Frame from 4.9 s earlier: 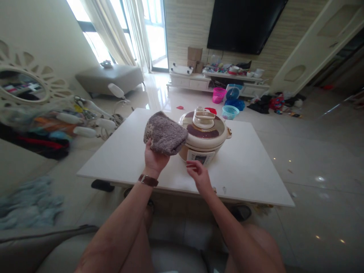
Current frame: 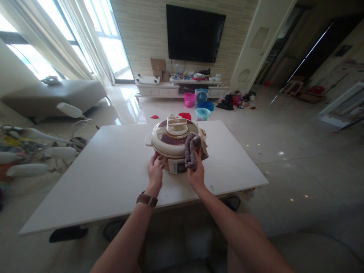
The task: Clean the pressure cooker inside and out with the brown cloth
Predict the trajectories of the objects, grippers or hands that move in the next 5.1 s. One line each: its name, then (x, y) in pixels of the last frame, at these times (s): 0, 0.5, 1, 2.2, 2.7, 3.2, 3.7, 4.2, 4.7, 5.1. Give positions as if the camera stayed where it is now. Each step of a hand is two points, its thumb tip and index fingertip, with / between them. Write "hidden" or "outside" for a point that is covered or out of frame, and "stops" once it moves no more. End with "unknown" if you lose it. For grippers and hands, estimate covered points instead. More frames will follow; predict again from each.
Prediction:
brown patterned cloth: (194, 150) (194, 151) (194, 151) (194, 150) (191, 162) (203, 146) (198, 160) (188, 174) (200, 164) (200, 164)
right hand: (188, 163)/(194, 148) (188, 163)/(193, 148) (188, 163)/(193, 148) (189, 165)/(193, 149) (190, 179)/(182, 160) (197, 151)/(198, 148) (196, 159)/(195, 158) (193, 168)/(188, 166) (206, 158)/(205, 158) (206, 159)/(206, 158)

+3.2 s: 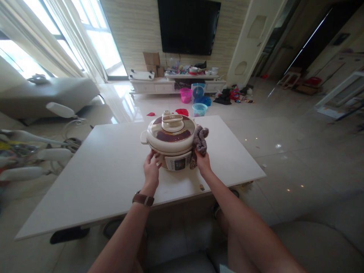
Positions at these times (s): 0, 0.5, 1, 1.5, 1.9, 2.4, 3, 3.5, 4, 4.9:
brown patterned cloth: (200, 142) (196, 156) (187, 170) (198, 160) stops
left hand: (160, 159)/(155, 149) (159, 159)/(156, 149) (160, 159)/(155, 149) (160, 159)/(155, 149) (164, 161)/(155, 149) (171, 161)/(155, 149) stops
right hand: (194, 147)/(195, 144) (194, 155)/(193, 155) (191, 164)/(186, 163) (204, 154)/(202, 154) (204, 155)/(203, 154) (201, 154)/(199, 155) stops

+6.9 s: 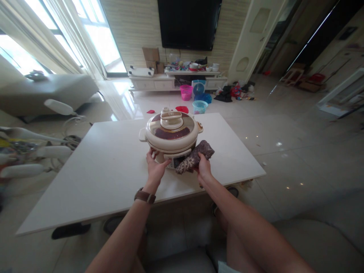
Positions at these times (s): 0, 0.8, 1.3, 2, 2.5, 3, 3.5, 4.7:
brown patterned cloth: (195, 157) (204, 152) (210, 148) (201, 147) (201, 148) (198, 152) (200, 148) (206, 140)
left hand: (171, 159)/(153, 147) (168, 160)/(154, 147) (163, 162)/(154, 148) (166, 160)/(154, 147) stops

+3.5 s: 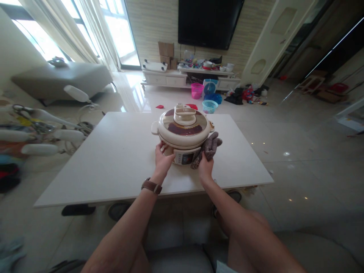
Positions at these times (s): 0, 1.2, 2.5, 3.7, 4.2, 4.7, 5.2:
brown patterned cloth: (209, 148) (215, 140) (214, 153) (204, 159) (195, 159) (191, 165) (153, 158)
cream and brown pressure cooker: (184, 136) (184, 136) (176, 138) (188, 137) (187, 134) stops
left hand: (175, 155)/(165, 141) (177, 157)/(164, 142) (178, 161)/(148, 146) (172, 153)/(163, 143) (167, 147)/(165, 140) (171, 164)/(185, 168) (145, 157)/(147, 152)
right hand: (202, 152)/(202, 150) (217, 137)/(215, 136) (217, 147)/(216, 145) (208, 148)/(210, 149) (200, 148)/(203, 147) (198, 161)/(196, 160) (199, 158)/(197, 160)

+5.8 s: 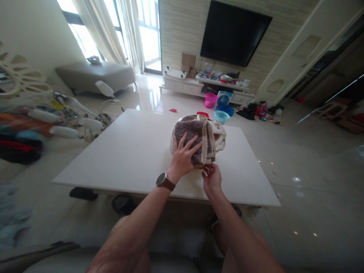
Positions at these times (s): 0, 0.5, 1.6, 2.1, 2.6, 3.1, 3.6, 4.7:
brown patterned cloth: (194, 142) (182, 129) (202, 152) (185, 150) (170, 143) (172, 149) (178, 157) (177, 154)
left hand: (197, 159)/(203, 143) (185, 146)/(187, 134) (201, 171)/(206, 158) (182, 160)/(184, 154) (179, 154)/(178, 149) (183, 154)/(179, 148) (187, 161)/(186, 157) (187, 158)/(184, 150)
right hand: (211, 164)/(210, 164) (211, 161)/(209, 161) (223, 153)/(220, 146) (223, 154)/(220, 147) (222, 154)/(220, 147) (220, 154)/(220, 147) stops

